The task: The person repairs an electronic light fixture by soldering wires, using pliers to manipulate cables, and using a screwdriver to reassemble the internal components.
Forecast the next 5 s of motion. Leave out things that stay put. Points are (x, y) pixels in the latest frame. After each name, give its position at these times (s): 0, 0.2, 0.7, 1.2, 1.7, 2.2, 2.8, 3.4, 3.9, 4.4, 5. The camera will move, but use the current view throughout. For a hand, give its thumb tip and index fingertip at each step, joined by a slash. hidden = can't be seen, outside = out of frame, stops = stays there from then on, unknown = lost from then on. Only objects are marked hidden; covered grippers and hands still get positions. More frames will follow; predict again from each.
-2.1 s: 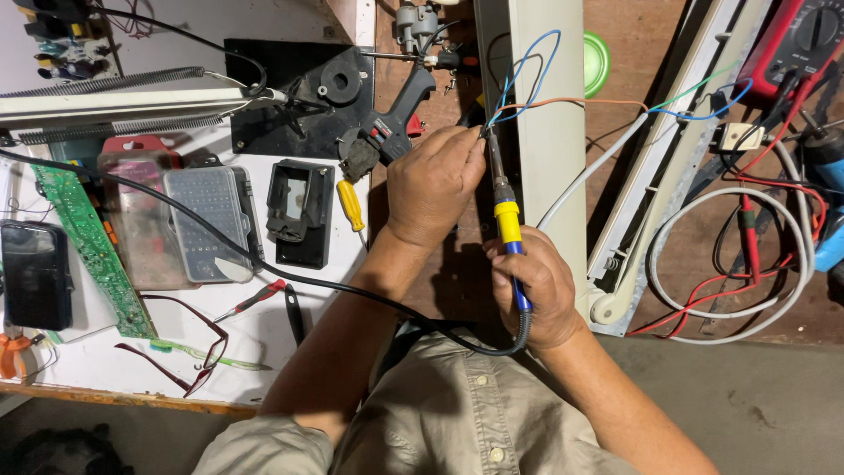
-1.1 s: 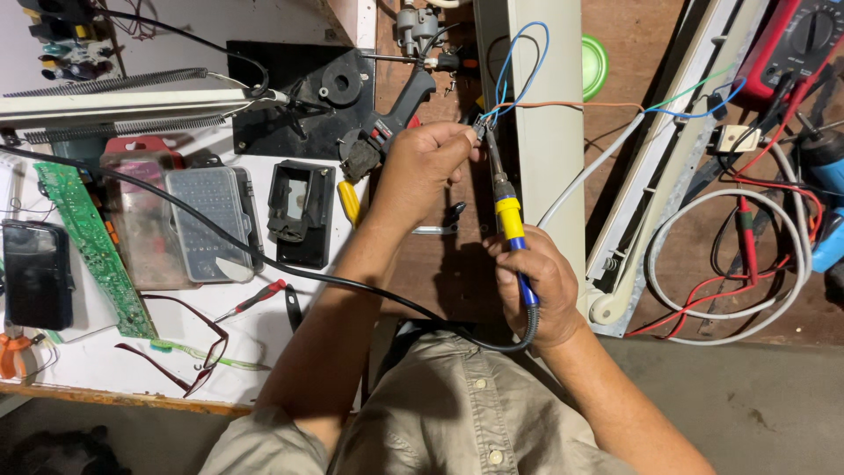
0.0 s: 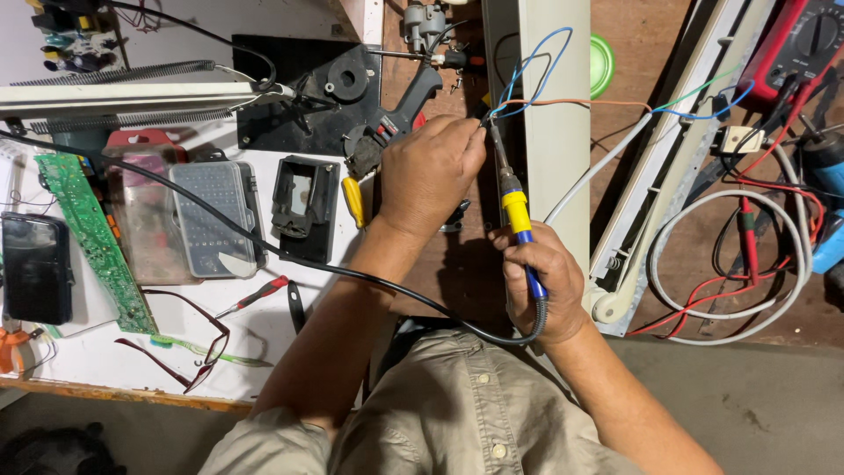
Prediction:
yellow and blue soldering iron: (516, 211) (521, 214) (527, 209) (586, 218) (592, 234) (553, 226) (512, 223) stops
small black switch with blue and brown wires: (487, 117) (488, 118) (510, 113) (501, 113) (527, 114) (499, 108) (491, 112) (503, 115) stops
left hand: (480, 130)/(477, 130) (482, 129)/(481, 128) (461, 221)/(465, 214) (493, 117)/(489, 149) (509, 117)/(525, 105) (498, 114)/(491, 92) (485, 117)/(490, 97) (494, 117)/(505, 96) (495, 121)/(495, 104) (491, 119)/(493, 112) (488, 123)/(492, 103)
right hand: (512, 264)/(508, 255) (513, 270)/(511, 259) (479, 273)/(477, 262) (516, 275)/(537, 281) (544, 291)/(549, 285) (533, 274)/(546, 227) (513, 249)/(490, 235) (497, 253)/(504, 251) stops

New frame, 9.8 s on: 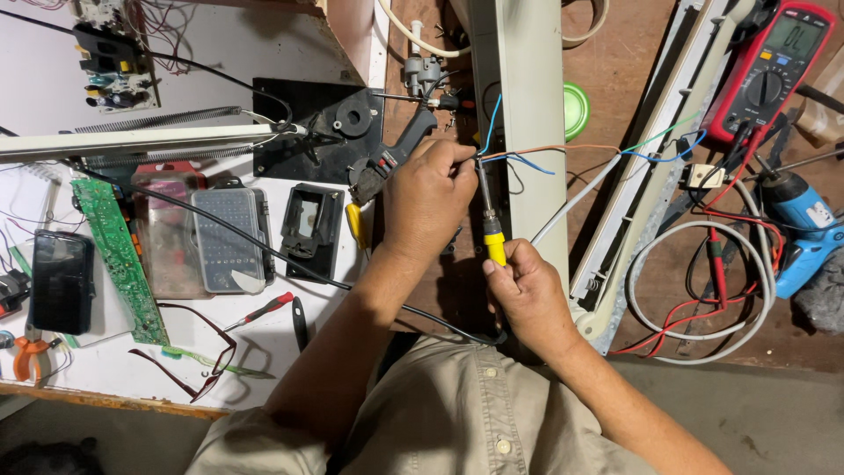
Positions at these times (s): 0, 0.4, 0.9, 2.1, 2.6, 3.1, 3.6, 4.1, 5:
left hand: (466, 161)/(468, 150) (468, 162)/(471, 152) (467, 161)/(469, 149) (466, 161)/(469, 149) (460, 164)/(465, 148) (470, 165)/(473, 148) (473, 162)/(476, 147) (475, 160)/(476, 145) (398, 236)/(403, 190)

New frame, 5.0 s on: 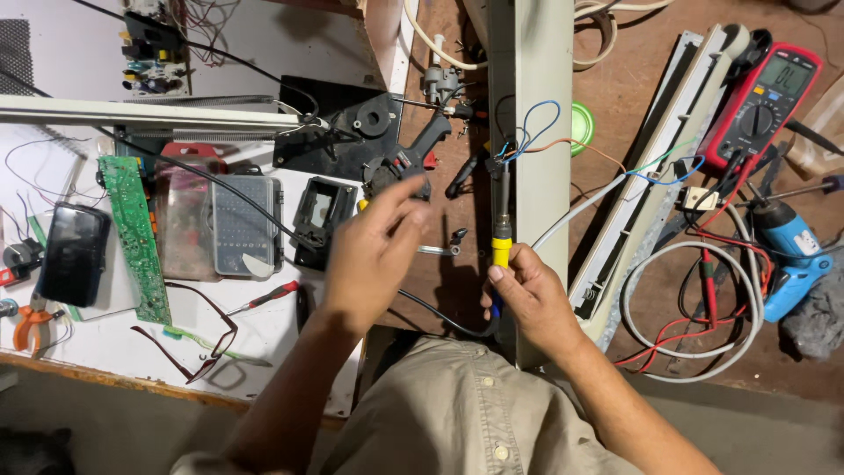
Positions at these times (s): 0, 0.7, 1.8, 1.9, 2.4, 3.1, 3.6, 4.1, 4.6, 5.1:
yellow and blue soldering iron: (501, 249) (322, 289) (324, 244) (313, 249) stops
left hand: (419, 220)/(427, 180) (306, 408)/(321, 383) (239, 398)/(258, 376) (241, 390)/(260, 368) (344, 353)/(358, 332) (454, 341)/(456, 321) (502, 173)/(493, 163) (506, 167)/(503, 148) (508, 166)/(506, 145) (505, 167)/(511, 150)
right hand: (492, 270)/(489, 267) (350, 304)/(348, 277) (339, 244)/(322, 258) (332, 265)/(336, 268) (635, 369)/(630, 374) (680, 277)/(674, 263) (541, 165)/(540, 146) (531, 158)/(533, 151) (536, 149)/(527, 148) (528, 159)/(536, 166)

